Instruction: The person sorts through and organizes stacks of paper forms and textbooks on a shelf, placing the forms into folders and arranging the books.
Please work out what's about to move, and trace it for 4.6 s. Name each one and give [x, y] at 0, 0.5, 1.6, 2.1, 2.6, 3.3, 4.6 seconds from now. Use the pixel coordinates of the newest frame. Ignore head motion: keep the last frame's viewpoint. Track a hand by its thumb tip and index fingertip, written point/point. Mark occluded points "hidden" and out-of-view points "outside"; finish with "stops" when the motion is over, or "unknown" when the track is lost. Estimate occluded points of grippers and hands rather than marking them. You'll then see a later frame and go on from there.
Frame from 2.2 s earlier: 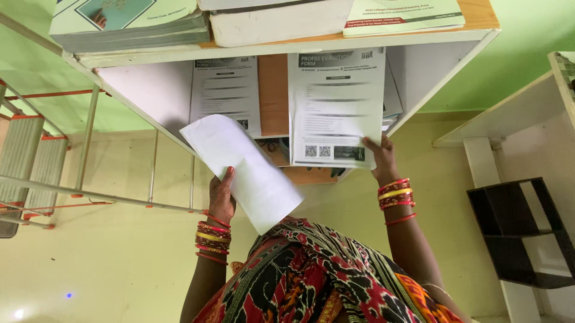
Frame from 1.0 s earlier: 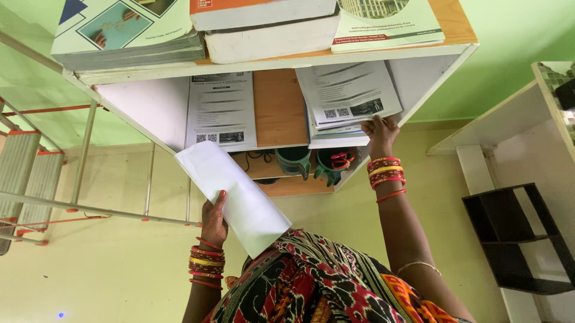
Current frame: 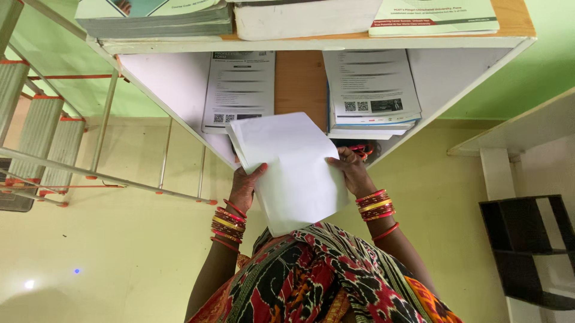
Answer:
bundle of printed forms: [289, 172] [300, 174] [299, 171] [291, 167] [288, 167] [272, 184] [332, 211]
left hand: [263, 167]/[263, 162] [256, 165]/[266, 161] [263, 160]/[268, 170] [255, 160]/[264, 162] [267, 181]/[262, 165] [247, 208]/[244, 182] [305, 194]/[305, 176]
right hand: [329, 159]/[332, 152] [340, 154]/[339, 153] [343, 165]/[343, 162] [336, 163]/[334, 159] [336, 159]/[333, 158] [325, 149]/[320, 147] [289, 215]/[287, 195]

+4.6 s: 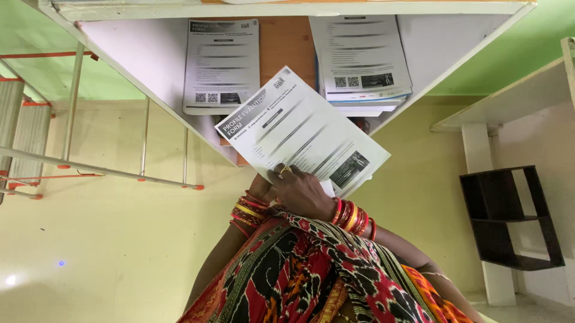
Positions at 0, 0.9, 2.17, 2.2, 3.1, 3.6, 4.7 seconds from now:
bundle of printed forms: [319, 187] [273, 151] [277, 138] [278, 138] [271, 138] [259, 143] [278, 145]
profile evaluation form sheet: [303, 133] [328, 79] [345, 60] stops
left hand: [291, 171]/[290, 153] [266, 165]/[262, 148] [248, 180]/[249, 166] [249, 180]/[249, 167] [258, 159]/[257, 154] [254, 167]/[257, 152] [252, 149]/[248, 143]
right hand: [275, 193]/[272, 173] [381, 110]/[379, 112] [309, 148]/[305, 133] [309, 146]/[305, 131] [330, 129]/[342, 109] [306, 143]/[292, 135] [324, 140]/[325, 134]

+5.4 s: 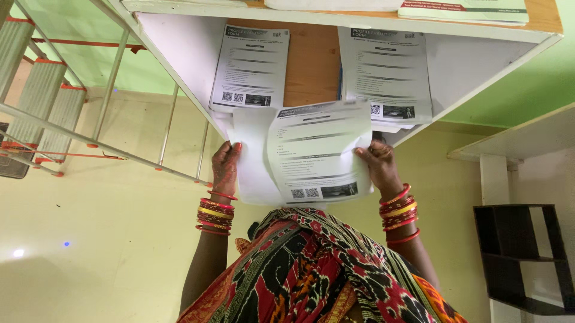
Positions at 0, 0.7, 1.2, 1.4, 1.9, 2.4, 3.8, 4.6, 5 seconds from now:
bundle of printed forms: [256, 157] [261, 170] [275, 168] [284, 164] [291, 159] [260, 145] [229, 102] [268, 155] [282, 157]
profile evaluation form sheet: [322, 153] [385, 84] [390, 83] [387, 81] [388, 76] [388, 76] [388, 76] hidden hidden
profile evaluation form sheet: hidden hidden hidden hidden hidden [324, 178] [295, 152] [384, 88] [364, 65]
left hand: [240, 144]/[239, 151] [232, 147]/[234, 148] [248, 142]/[250, 145] [258, 139]/[261, 138] [250, 144]/[252, 140] [251, 156]/[242, 140] [260, 136]/[260, 132] [269, 151]/[271, 146] [281, 152]/[271, 125]
right hand: [361, 149]/[359, 145] [422, 95]/[429, 77] [371, 146]/[376, 120] [370, 137]/[373, 117] [329, 151]/[325, 147] [359, 139]/[366, 142] [345, 148]/[347, 127] [411, 114]/[426, 96] [398, 123]/[413, 113]

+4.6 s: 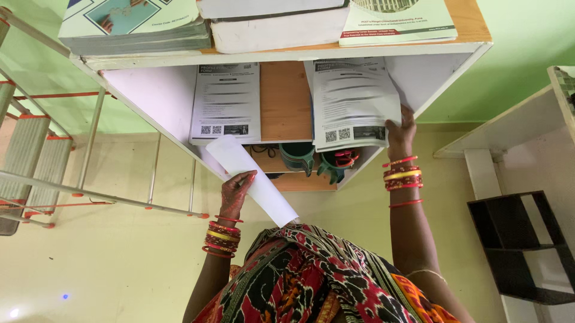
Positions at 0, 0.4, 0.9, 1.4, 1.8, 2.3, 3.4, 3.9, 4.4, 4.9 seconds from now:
bundle of printed forms: [252, 181] [264, 182] [275, 166] [281, 162] [279, 172] [305, 127] [345, 109] [347, 111] [346, 107] [358, 107]
profile evaluation form sheet: [356, 102] [331, 85] [331, 85] [331, 85] [331, 85] [331, 85] hidden hidden hidden hidden
left hand: [253, 177]/[254, 172] [262, 177]/[250, 153] [248, 177]/[238, 143] [252, 189]/[242, 182] [252, 185]/[246, 183] [257, 158]/[254, 144] [301, 118]/[301, 111] [311, 111]/[309, 109] [325, 113]/[307, 97] [333, 123]/[326, 108]
right hand: [386, 124]/[397, 105] [373, 135]/[386, 124] [314, 178]/[303, 171] [329, 154]/[329, 147] [315, 165]/[318, 148] [341, 144]/[341, 118] [377, 121]/[382, 104] [383, 129]/[396, 113] [379, 141]/[375, 141] [371, 134]/[378, 130]

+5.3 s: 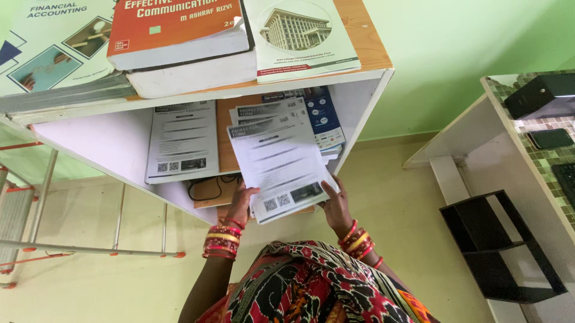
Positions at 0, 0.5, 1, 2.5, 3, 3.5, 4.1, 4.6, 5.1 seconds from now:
bundle of printed forms: [280, 163] [279, 207] [279, 236] outside outside outside outside [459, 243] [302, 264]
left hand: [259, 189]/[259, 175] [249, 234]/[249, 212] [259, 237]/[262, 228] outside outside outside [563, 243]/[550, 236] [427, 239]/[414, 226] [282, 297]/[276, 279]
right hand: [323, 183]/[321, 174] [314, 197]/[308, 191] [314, 247]/[314, 235] outside outside outside outside [481, 289]/[470, 277] [349, 279]/[341, 273]

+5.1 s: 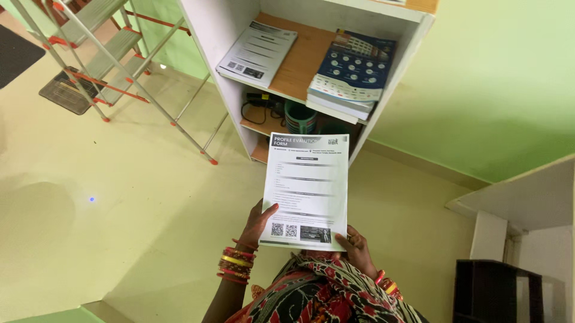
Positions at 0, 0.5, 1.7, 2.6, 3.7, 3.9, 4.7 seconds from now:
bundle of printed forms: [305, 191] [253, 119] [245, 62] stops
white booklet with building picture: hidden outside outside outside outside outside [325, 98]
left hand: [277, 206]/[279, 196] [219, 156]/[225, 153] [231, 82]/[234, 87] [250, 84]/[250, 95] [317, 55]/[327, 61] [310, 38]/[327, 48] [292, 108]/[301, 100]
right hand: [338, 235]/[334, 229] [283, 156]/[281, 151] [268, 84]/[274, 83] [279, 89]/[287, 84] [397, 10]/[396, 1] [382, 42]/[379, 35] [331, 125]/[361, 116]

